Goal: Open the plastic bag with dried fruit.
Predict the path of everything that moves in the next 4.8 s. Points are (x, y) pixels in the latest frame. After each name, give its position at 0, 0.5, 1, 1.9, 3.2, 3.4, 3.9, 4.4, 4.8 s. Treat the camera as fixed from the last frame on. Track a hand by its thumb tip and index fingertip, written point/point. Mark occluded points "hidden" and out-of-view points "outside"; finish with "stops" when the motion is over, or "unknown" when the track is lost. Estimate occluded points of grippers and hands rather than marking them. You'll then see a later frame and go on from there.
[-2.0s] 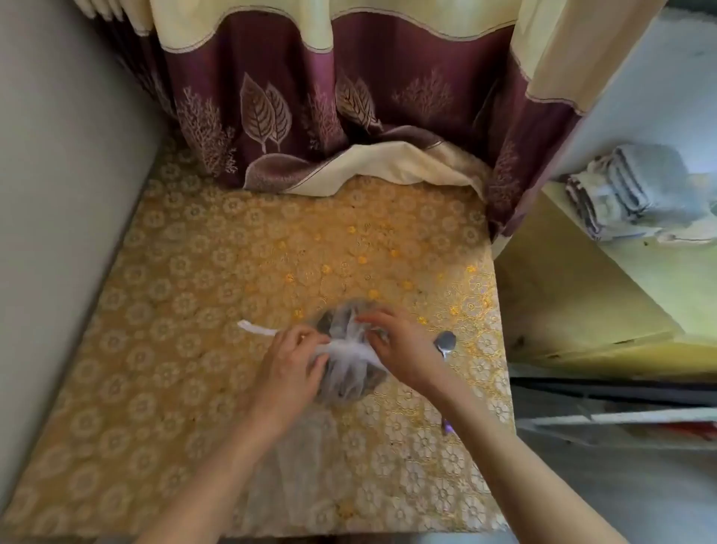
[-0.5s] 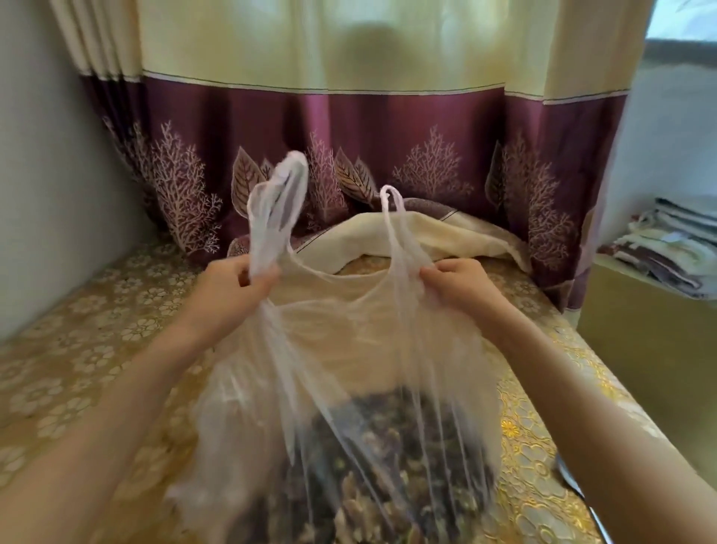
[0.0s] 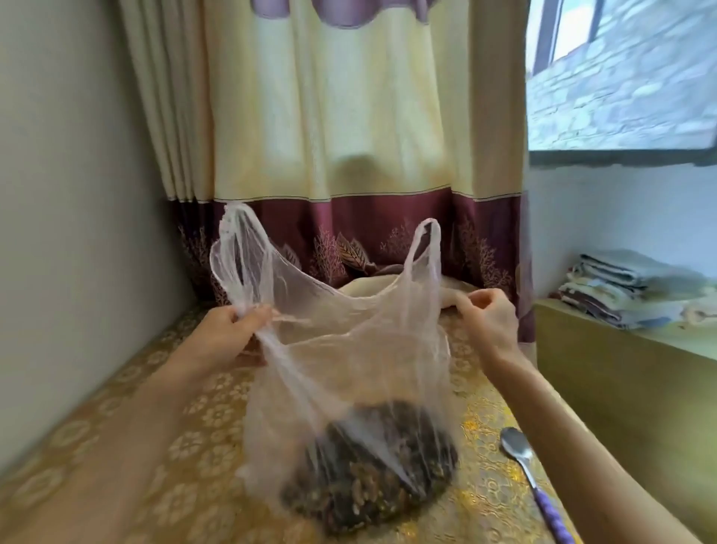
large plastic bag of dried fruit: (353, 415) (348, 441) (353, 493) (368, 467) (373, 472) (372, 473) (370, 474) (373, 479) (368, 483)
left hand: (268, 303)/(273, 328) (228, 350)/(235, 350) (193, 447)/(204, 442) (274, 406)/(288, 409) (310, 413)/(316, 406) (308, 395)/(301, 385) (325, 457)/(347, 431) (300, 483)/(308, 478) (274, 508)/(270, 543)
right hand: (459, 292)/(461, 295) (404, 338)/(404, 343) (459, 408)/(468, 406) (454, 413)/(443, 416) (425, 398)/(419, 408) (435, 396)/(432, 401) (423, 460)/(416, 461) (468, 467)/(470, 482) (436, 477)/(448, 518)

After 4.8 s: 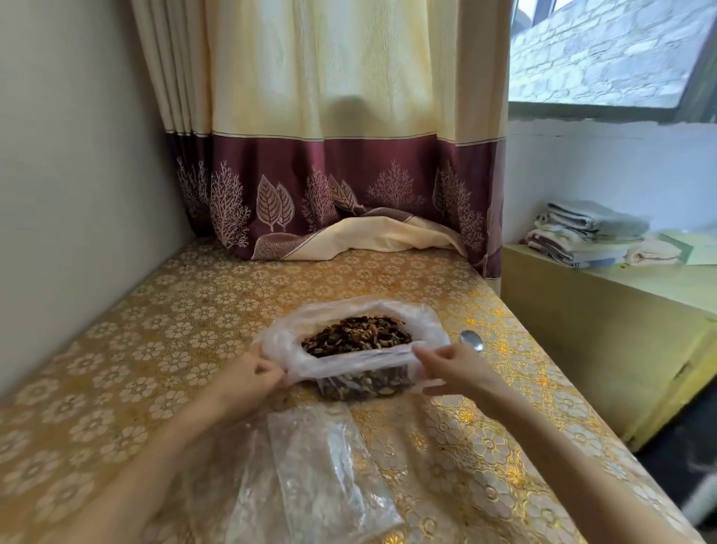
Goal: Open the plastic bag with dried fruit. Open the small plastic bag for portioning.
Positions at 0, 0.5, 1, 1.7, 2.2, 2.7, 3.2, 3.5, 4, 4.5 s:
large plastic bag of dried fruit: (356, 349) (357, 343) (350, 334) (349, 348) (353, 323) stops
small clear zip bag: (330, 473) (330, 473) (330, 473) (330, 473) (330, 473) (330, 473) (334, 473) (300, 417) (318, 320) (315, 333)
left hand: (285, 370)/(283, 391) (279, 354)/(284, 353) (272, 329)/(279, 318) (303, 313)/(312, 304) (306, 274)/(312, 286) (288, 287)/(286, 281) (313, 435)/(297, 416) (291, 363)/(290, 368) (302, 324)/(302, 313) (342, 373)/(337, 355)
right hand: (407, 347)/(414, 377) (424, 351)/(427, 356) (423, 352)/(425, 345) (398, 307)/(402, 324) (399, 274)/(399, 290) (410, 283)/(415, 279) (327, 408)/(327, 387) (338, 378)/(336, 357) (339, 337)/(327, 344) (345, 358)/(337, 364)

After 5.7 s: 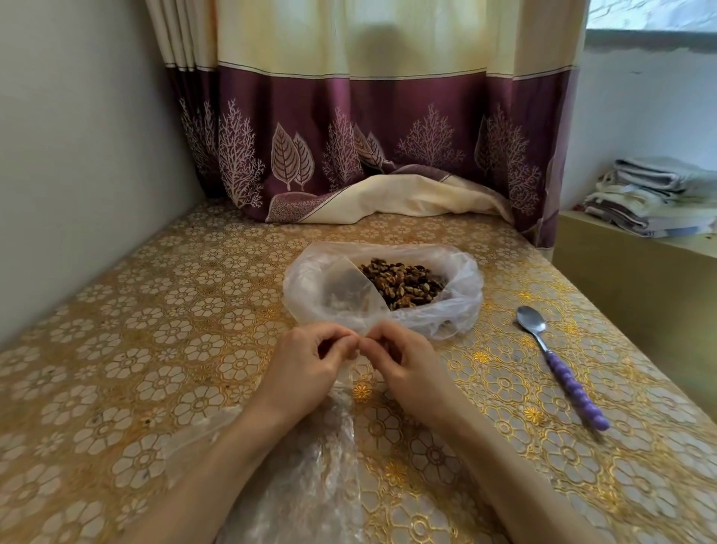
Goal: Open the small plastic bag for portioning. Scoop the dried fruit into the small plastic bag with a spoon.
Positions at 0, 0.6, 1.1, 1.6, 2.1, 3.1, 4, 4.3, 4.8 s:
small clear zip bag: (342, 301) (350, 293) (356, 307) (363, 291) (318, 309) (336, 335) (329, 333) (313, 315) (291, 315)
spoon with purple handle: (558, 366) (558, 366) (558, 366) (558, 366) (558, 366) (558, 366) (553, 364) (545, 326) (449, 249)
left hand: (358, 337)/(368, 342) (363, 342)/(371, 331) (349, 323)/(358, 325) (365, 333)/(361, 347) (380, 338)/(370, 359) (376, 365)/(362, 301) (353, 343)/(346, 307) (329, 317)/(319, 286) (318, 316)/(292, 274)
right hand: (355, 340)/(357, 355) (364, 327)/(357, 341) (357, 339)/(361, 356) (412, 310)/(408, 350) (381, 321)/(368, 304) (365, 337)/(362, 305) (548, 364)/(574, 371) (563, 333)/(567, 343) (463, 256)/(453, 257)

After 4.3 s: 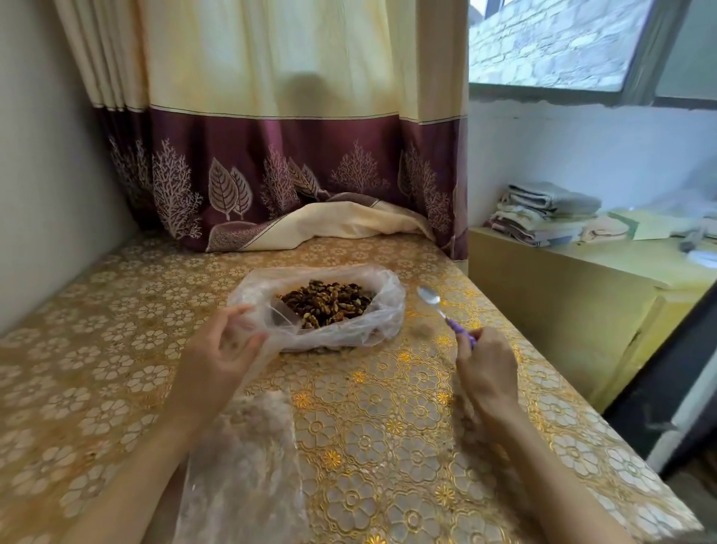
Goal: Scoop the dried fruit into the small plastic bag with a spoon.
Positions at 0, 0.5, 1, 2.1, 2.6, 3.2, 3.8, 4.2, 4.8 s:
small clear zip bag: (255, 337) (233, 334) (245, 344) (251, 342) (248, 342) (231, 341) (258, 355) (248, 345) (250, 348)
spoon with purple handle: (454, 325) (366, 264) (365, 278) (347, 281) (296, 303) (286, 297) (330, 300) (377, 279) (353, 291)
left hand: (268, 335)/(257, 309) (258, 336)/(233, 301) (276, 363)/(247, 307) (282, 355)/(251, 309) (279, 350)/(248, 308) (263, 335)/(236, 293) (277, 374)/(261, 316) (273, 357)/(243, 312) (279, 358)/(251, 316)
right hand: (463, 329)/(468, 337) (380, 274)/(374, 275) (373, 272)/(367, 282) (377, 269)/(360, 285) (328, 289)/(313, 307) (320, 293)/(306, 294) (365, 272)/(350, 291) (399, 264)/(384, 281) (378, 275)/(359, 292)

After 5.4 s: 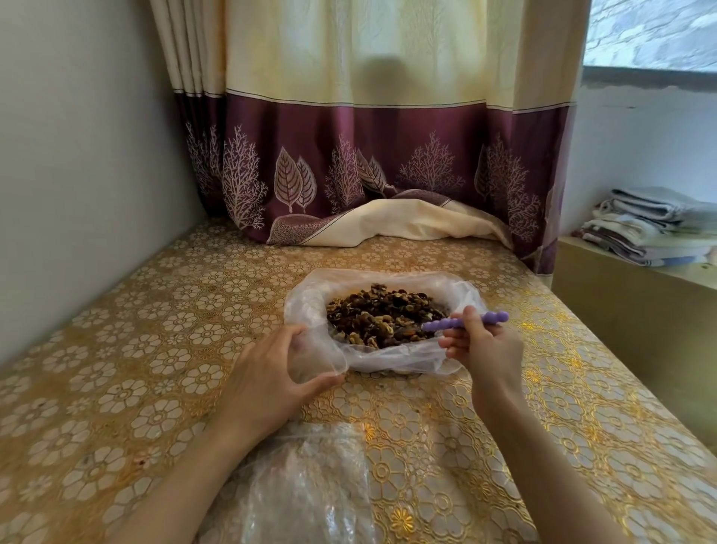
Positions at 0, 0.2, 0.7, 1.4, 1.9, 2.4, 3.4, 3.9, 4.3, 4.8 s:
small clear zip bag: (311, 361) (311, 359) (305, 353) (303, 347) (307, 348) (307, 349) (293, 349) (279, 341) (286, 344) (289, 346)
spoon with purple handle: (437, 325) (442, 314) (375, 322) (457, 306) (452, 314) (447, 321) (385, 301) (462, 307) (455, 307) (443, 323)
left hand: (346, 380)/(311, 324) (347, 378)/(309, 319) (342, 363)/(308, 317) (336, 353)/(300, 309) (341, 362)/(300, 311) (341, 362)/(302, 313) (328, 343)/(296, 306) (318, 329)/(288, 291) (325, 338)/(294, 297) (327, 341)/(296, 296)
right hand: (468, 306)/(443, 324) (478, 297)/(454, 314) (407, 298)/(386, 317) (485, 290)/(470, 304) (460, 300)/(449, 312) (482, 305)/(454, 327) (419, 297)/(402, 293) (480, 288)/(466, 304) (468, 294)/(456, 306) (467, 301)/(444, 325)

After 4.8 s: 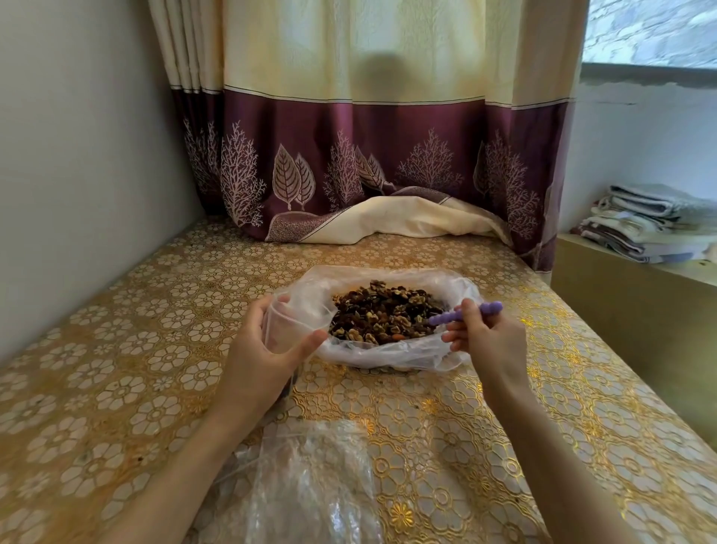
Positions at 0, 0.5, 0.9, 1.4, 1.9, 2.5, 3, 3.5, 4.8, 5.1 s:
small clear zip bag: (288, 342) (306, 343) (307, 345) (299, 344) stops
spoon with purple handle: (443, 319) (447, 306) (396, 300) (372, 305) (462, 301) (430, 313) (430, 322) (425, 296) (438, 308) (437, 310)
left hand: (326, 336)/(295, 293) (340, 346)/(307, 300) (339, 349)/(300, 302) (335, 339)/(294, 304) (332, 341)/(293, 301) (333, 341)/(297, 302) (334, 341)/(301, 302) (336, 342)/(301, 300) (334, 340)/(307, 303) (332, 340)/(306, 304)
right hand: (467, 297)/(443, 321) (485, 286)/(461, 305) (441, 279)/(418, 299) (408, 296)/(385, 292) (478, 284)/(462, 298) (443, 295)/(428, 312) (456, 304)/(433, 325) (466, 281)/(444, 297) (443, 296)/(439, 304) (439, 302)/(435, 307)

